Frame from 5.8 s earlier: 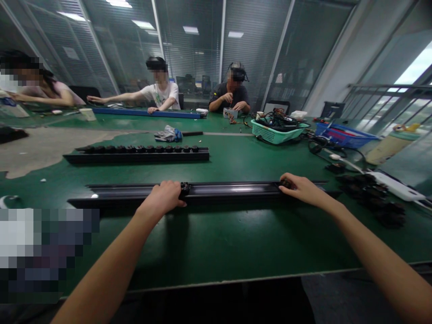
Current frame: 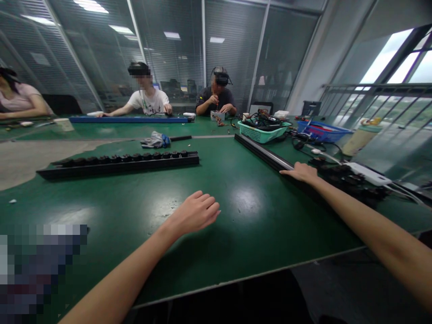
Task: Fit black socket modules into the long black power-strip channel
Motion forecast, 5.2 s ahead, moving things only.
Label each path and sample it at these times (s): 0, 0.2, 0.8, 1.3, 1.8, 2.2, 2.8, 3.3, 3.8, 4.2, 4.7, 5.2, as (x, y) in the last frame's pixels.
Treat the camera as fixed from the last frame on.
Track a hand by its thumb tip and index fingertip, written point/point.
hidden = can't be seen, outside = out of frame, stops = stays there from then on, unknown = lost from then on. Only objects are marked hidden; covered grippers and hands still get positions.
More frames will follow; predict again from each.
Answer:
long black power-strip channel: (297, 172) (297, 170) (304, 167) (296, 163) (296, 163) (296, 163) hidden hidden hidden hidden hidden hidden
black channel filled with sockets: (125, 166) (125, 166) (125, 166) (125, 166) (132, 164) (142, 174) (192, 200) (214, 196) (217, 194) (224, 191) (221, 191) (215, 193)
black socket module: (184, 154) (184, 154) (184, 154) (184, 154) (183, 157) (195, 169) (245, 194) (276, 177) (284, 178) stops
black socket module: hidden hidden hidden hidden hidden hidden (231, 192) (266, 178) (273, 180) stops
black socket module: hidden hidden hidden hidden hidden hidden (219, 190) (257, 180) (263, 182) stops
left hand: (219, 213)/(212, 213) (219, 213)/(212, 213) (219, 214)/(212, 215) (219, 216)/(212, 218) (213, 215)/(207, 216) (211, 208)/(205, 208) (205, 195)/(201, 187) (207, 199)/(194, 182) (205, 201)/(192, 190) (207, 201)/(194, 190) (204, 200)/(191, 188) (206, 199)/(194, 185)
right hand: (280, 170)/(295, 169) (286, 170)/(299, 165) (292, 168)/(304, 164) (227, 164)/(228, 156) (191, 166)/(192, 154) (205, 182)/(207, 169) (261, 209)/(251, 192) (288, 187)/(279, 173) unknown

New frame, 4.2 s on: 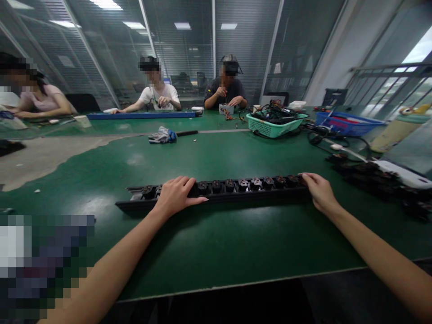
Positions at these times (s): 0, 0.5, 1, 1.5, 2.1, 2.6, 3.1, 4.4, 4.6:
right hand: (301, 175)/(299, 175) (294, 175)/(293, 173) (298, 171)/(297, 167) (282, 177)/(282, 176) (281, 178)/(283, 177) (280, 178)/(284, 176) (282, 178)/(290, 177) (290, 177)/(299, 176) (292, 177)/(301, 177)

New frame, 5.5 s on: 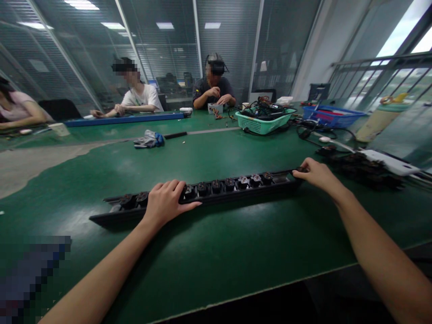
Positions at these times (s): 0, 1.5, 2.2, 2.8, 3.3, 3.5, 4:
black socket module: (301, 170) (282, 163) (277, 162) stops
black socket module: (267, 178) (267, 178) (267, 178) (270, 177) (271, 178) (272, 177) (276, 176)
right hand: (293, 173)/(302, 171) (278, 163)/(280, 162) (263, 183)/(259, 174) (263, 180)/(267, 176) (263, 179)/(269, 177) (264, 179)/(270, 176) (268, 177)/(273, 175)

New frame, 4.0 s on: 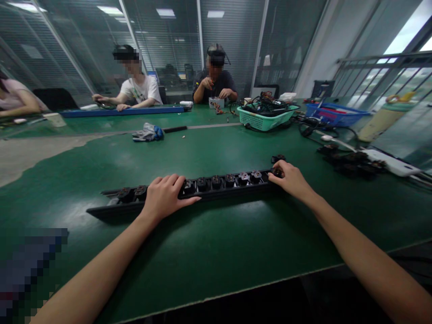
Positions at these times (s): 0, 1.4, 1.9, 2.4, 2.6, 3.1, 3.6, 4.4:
black socket module: (277, 173) (285, 171) (289, 169) (290, 168) (292, 168) (293, 168) (299, 167) (305, 166)
right hand: (268, 174)/(273, 172) (276, 173)/(281, 170) (280, 173)/(285, 170) (282, 172)/(287, 169) (283, 173)/(288, 169) (284, 172)/(289, 169) (290, 172)/(295, 168) (296, 172)/(302, 169)

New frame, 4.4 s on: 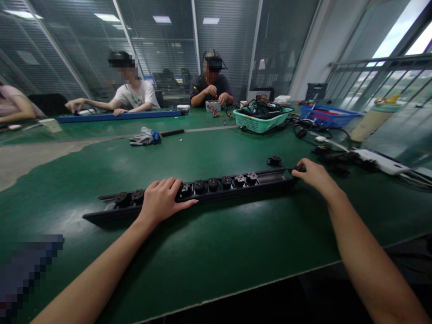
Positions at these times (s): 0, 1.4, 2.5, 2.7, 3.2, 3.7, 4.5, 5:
black socket module: (300, 167) (282, 161) stops
black socket module: (252, 178) (252, 178) (253, 178) (254, 178) (256, 176) (259, 176) (261, 175) (262, 175)
right hand: (292, 173)/(297, 170) (290, 157)/(286, 156) (246, 179)/(249, 176) (247, 179)/(250, 176) (249, 178)/(253, 177) (251, 178)/(255, 176) (253, 178)/(257, 176) (254, 177)/(257, 176)

